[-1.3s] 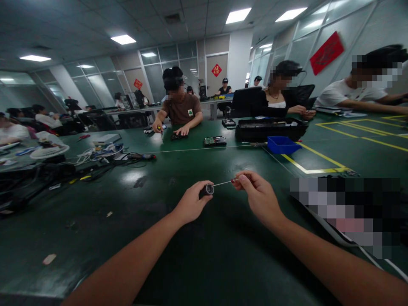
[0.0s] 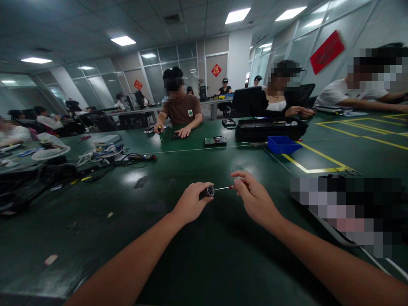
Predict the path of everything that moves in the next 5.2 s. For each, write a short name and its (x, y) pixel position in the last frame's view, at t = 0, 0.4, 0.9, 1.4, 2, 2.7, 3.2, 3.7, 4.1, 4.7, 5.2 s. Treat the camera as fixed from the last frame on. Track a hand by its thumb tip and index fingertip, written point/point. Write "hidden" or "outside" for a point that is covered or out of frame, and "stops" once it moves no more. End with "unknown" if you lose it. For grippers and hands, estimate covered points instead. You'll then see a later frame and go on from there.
small red-handled screwdriver: (231, 187) (233, 183) (231, 184) (232, 185) (231, 186) (231, 187) (231, 187) (230, 186) (230, 187) (233, 183) (240, 174)
right hand: (235, 180)/(229, 177) (240, 172)/(238, 179) (238, 175)/(234, 180) (237, 178)/(234, 181) (236, 179)/(233, 183) (235, 181)/(232, 184) (235, 181)/(232, 183) (236, 180)/(232, 182) (235, 182)/(230, 182) (240, 172)/(237, 179) (250, 167)/(246, 170)

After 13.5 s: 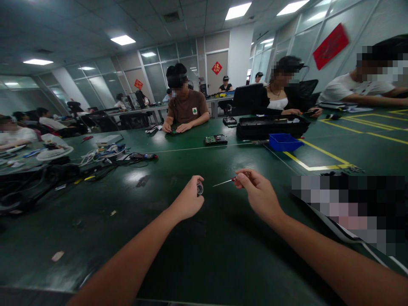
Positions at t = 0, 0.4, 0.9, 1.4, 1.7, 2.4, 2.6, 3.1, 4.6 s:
small red-handled screwdriver: (231, 180) (226, 184) (227, 187) (227, 187) (228, 186) (229, 183) (228, 184) (227, 188) (228, 184)
black wristwatch with silver rim: (200, 189) (205, 188) (208, 191) stops
left hand: (202, 195)/(204, 181) (208, 195)/(212, 185) (210, 197)/(214, 186) stops
right hand: (238, 173)/(234, 173) (231, 180)/(228, 179) (231, 183)/(228, 184) (233, 181)/(226, 179) (231, 180)/(229, 177) (234, 175)/(231, 178) (231, 178)/(231, 184) (230, 182)/(225, 186) (233, 177)/(230, 180)

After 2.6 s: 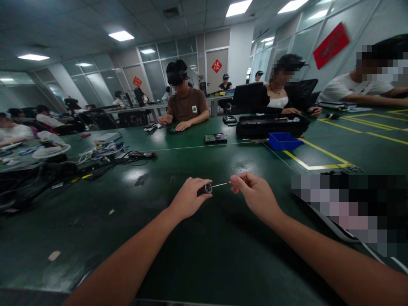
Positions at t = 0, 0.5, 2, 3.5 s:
small red-handled screwdriver: (228, 183) (227, 186) (229, 182) (240, 173)
left hand: (211, 195)/(213, 183) (209, 195)/(213, 183) (211, 196)/(215, 183) (246, 215)/(240, 208)
right hand: (232, 176)/(231, 183) (230, 181)/(225, 185) (233, 176)/(230, 179) (248, 170)/(243, 169)

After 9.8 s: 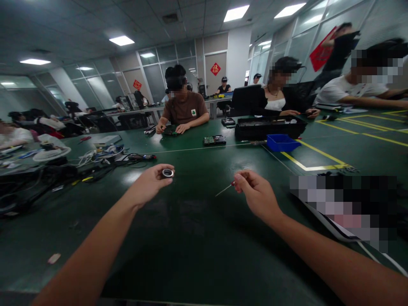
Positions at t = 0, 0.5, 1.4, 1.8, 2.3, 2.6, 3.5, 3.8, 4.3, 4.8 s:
black wristwatch with silver rim: (167, 173) (207, 188) (210, 191) (211, 194) (212, 191) (211, 190) stops
left hand: (174, 181)/(174, 169) (210, 197)/(211, 185) (212, 199)/(214, 185) (211, 200)/(216, 186) (212, 198)/(216, 183) (212, 198)/(215, 182) (209, 197)/(214, 183) stops

